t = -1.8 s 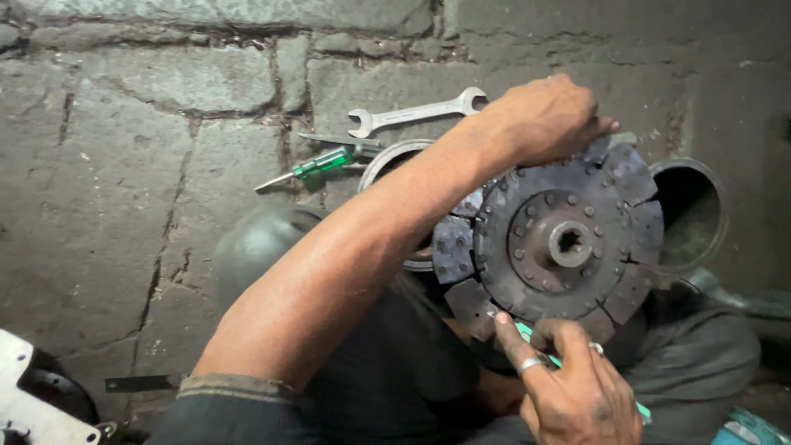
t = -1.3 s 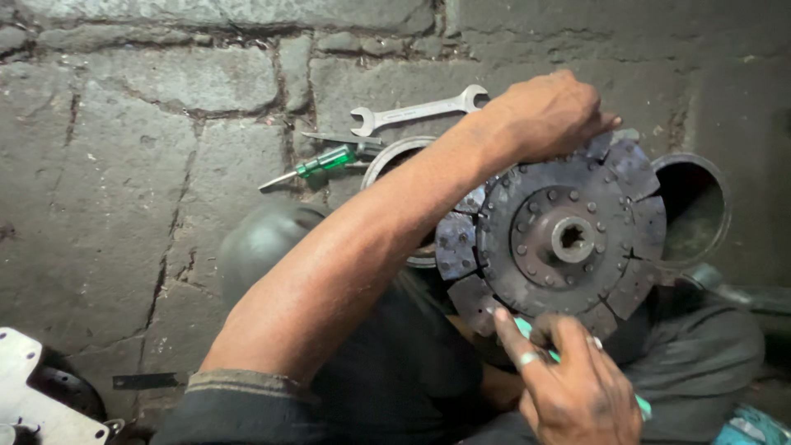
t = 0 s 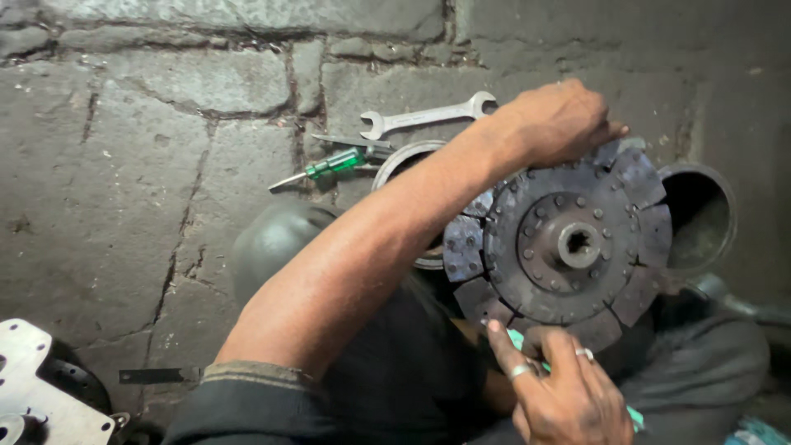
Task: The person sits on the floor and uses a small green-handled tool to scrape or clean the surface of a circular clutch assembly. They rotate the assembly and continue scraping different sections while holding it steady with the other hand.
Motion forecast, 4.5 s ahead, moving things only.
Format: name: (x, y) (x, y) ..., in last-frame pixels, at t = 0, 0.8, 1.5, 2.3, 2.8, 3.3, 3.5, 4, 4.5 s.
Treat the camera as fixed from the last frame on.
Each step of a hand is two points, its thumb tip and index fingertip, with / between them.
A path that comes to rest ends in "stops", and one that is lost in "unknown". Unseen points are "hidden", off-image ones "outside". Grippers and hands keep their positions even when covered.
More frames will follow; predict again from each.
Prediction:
small green-handled scraping tool: (552, 370) (548, 364) (559, 377) (565, 388) (565, 393) (579, 389) (580, 404) (586, 406) (641, 407)
left hand: (624, 128)/(582, 131) (627, 129)/(590, 132) (622, 129)/(580, 132) (617, 133)/(568, 137) (621, 129)/(565, 135) (616, 127)/(566, 135) (617, 129)/(567, 134) (618, 127)/(566, 132) (633, 139)/(582, 141)
right hand: (534, 378)/(484, 311) (519, 368)/(484, 320) (539, 389)/(493, 320) (548, 400)/(519, 340) (541, 401)/(518, 344) (559, 405)/(532, 349) (552, 397)/(535, 347) (555, 410)/(541, 349) (621, 397)/(628, 368)

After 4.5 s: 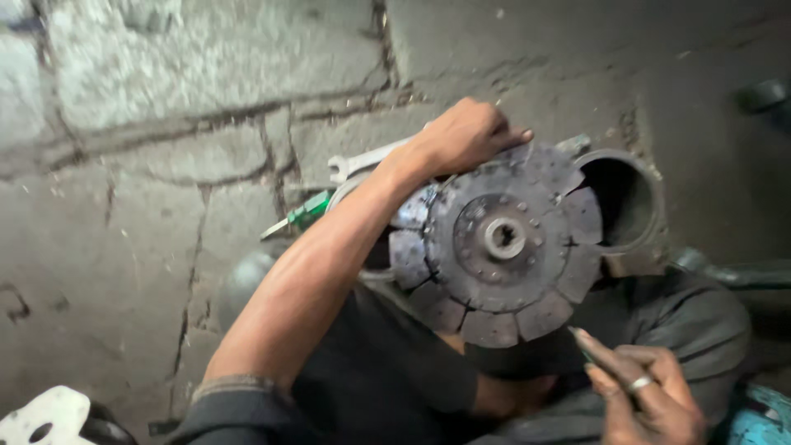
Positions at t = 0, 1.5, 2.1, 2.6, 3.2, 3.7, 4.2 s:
circular metal clutch disc: (497, 239) (499, 229) (449, 229) (465, 231) (461, 216) stops
small green-handled scraping tool: (615, 375) (688, 390) (617, 380) (583, 297) (580, 310) (594, 311) (597, 313)
left hand: (529, 136)/(498, 147) (545, 270)/(509, 270) (460, 346)/(470, 322) (475, 270)/(472, 207) (505, 195)/(504, 128) stops
right hand: (597, 369)/(594, 339) (680, 385)/(687, 365) (589, 368)/(590, 340) (562, 300)/(543, 270) (551, 310)/(530, 265) (566, 311)/(546, 267) (573, 317)/(552, 273)

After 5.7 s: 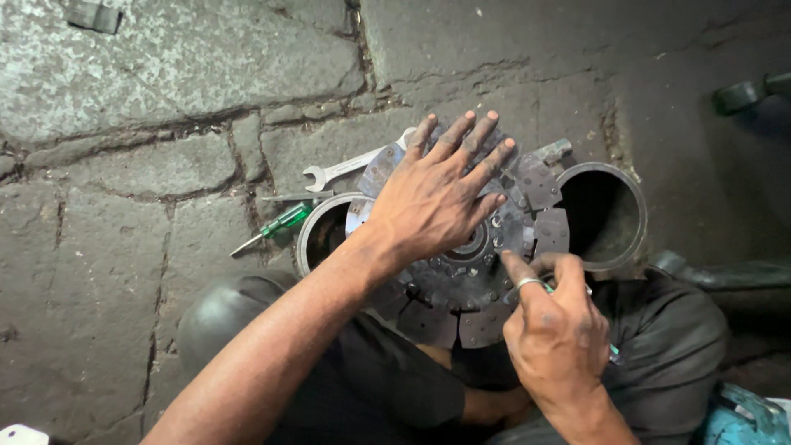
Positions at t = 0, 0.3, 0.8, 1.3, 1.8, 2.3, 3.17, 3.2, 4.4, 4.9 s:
small green-handled scraping tool: (554, 294) (550, 302) (553, 305) (565, 310) (561, 308) (560, 307) (561, 300) (560, 300) (560, 293) (556, 290)
right hand: (526, 302)/(506, 260) (523, 311)/(505, 262) (528, 307)/(505, 265) (547, 299)/(517, 258) (543, 301)/(514, 259) (545, 296)/(514, 254) (543, 310)/(513, 263) (543, 312)/(513, 264) (548, 310)/(518, 257) (539, 312)/(513, 247)

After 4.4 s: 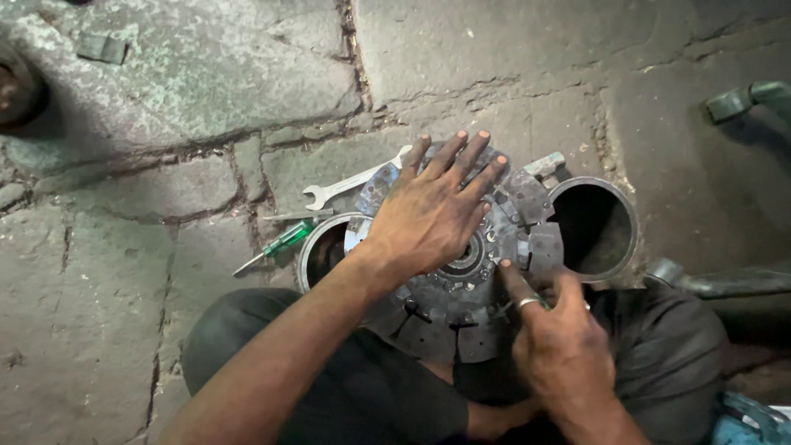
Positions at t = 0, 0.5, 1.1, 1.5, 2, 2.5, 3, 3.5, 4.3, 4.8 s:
small green-handled scraping tool: (548, 303) (543, 300) (544, 304) (546, 293) (561, 295) (560, 284) (561, 283) (558, 261) (550, 255) (541, 236)
left hand: (486, 208)/(500, 157) (487, 207)/(500, 157) (489, 206)/(504, 155) (488, 209)/(505, 155) (487, 206)/(503, 156) (489, 210)/(506, 157) (492, 210)/(505, 159) (493, 210)/(505, 158) (465, 157)/(463, 137) (466, 155)/(466, 140)
right hand: (537, 320)/(506, 268) (528, 322)/(501, 258) (528, 321)/(499, 261) (529, 315)/(505, 262) (548, 308)/(514, 259) (548, 303)/(506, 254) (552, 301)/(511, 250) (545, 281)/(510, 239) (547, 278)/(503, 236) (545, 279)/(500, 223)

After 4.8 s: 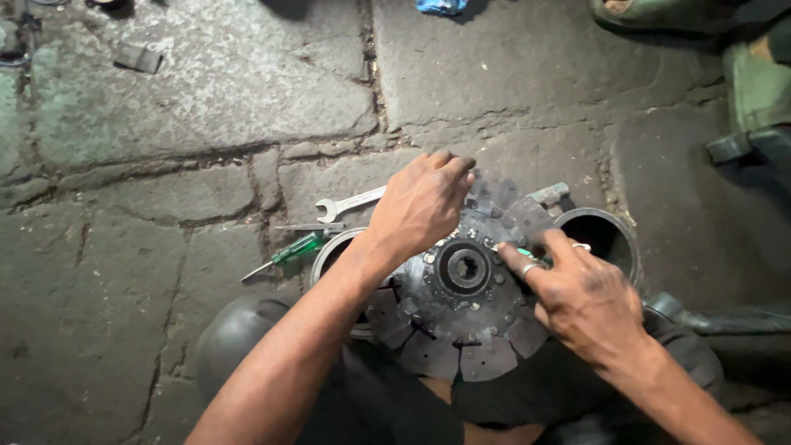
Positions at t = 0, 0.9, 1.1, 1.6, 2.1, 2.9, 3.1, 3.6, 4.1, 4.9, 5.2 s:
small green-handled scraping tool: (540, 260) (536, 276) (536, 282) (530, 277) (538, 286) (533, 286) (532, 286) (529, 277) (531, 274) hidden hidden
left hand: (469, 180)/(470, 167) (471, 181)/(469, 165) (468, 181)/(466, 170) (470, 180)/(469, 166) (470, 180)/(469, 166) (470, 179)/(468, 163) (471, 179)/(470, 162) (469, 178)/(469, 162) (475, 180)/(473, 165) (441, 185)/(427, 201) (441, 175)/(421, 189)
right hand: (544, 301)/(501, 246) (537, 310)/(495, 253) (534, 309)/(495, 256) (530, 308)/(492, 255) (537, 309)/(499, 262) (523, 305)/(495, 265) (526, 309)/(495, 263) (524, 304)/(495, 261) (527, 297)/(493, 250) (573, 353)/(565, 340) (563, 355)/(557, 346)

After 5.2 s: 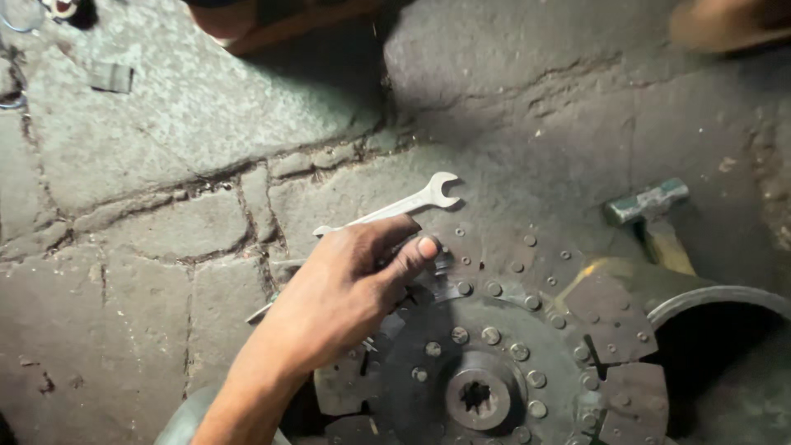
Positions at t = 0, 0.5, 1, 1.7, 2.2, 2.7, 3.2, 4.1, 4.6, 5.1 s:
circular metal clutch disc: (484, 378) (509, 417) (474, 408) (467, 387) (464, 384) (464, 381) (465, 378) (469, 386) stops
left hand: (441, 239)/(425, 239) (500, 270)/(425, 172) (604, 296)/(511, 205) (539, 324)/(566, 240) (538, 310)/(557, 223) (541, 315)/(556, 227) (545, 316)/(558, 231) (548, 321)/(565, 237) stops
right hand: (672, 412)/(664, 394) outside outside outside outside outside outside outside outside outside

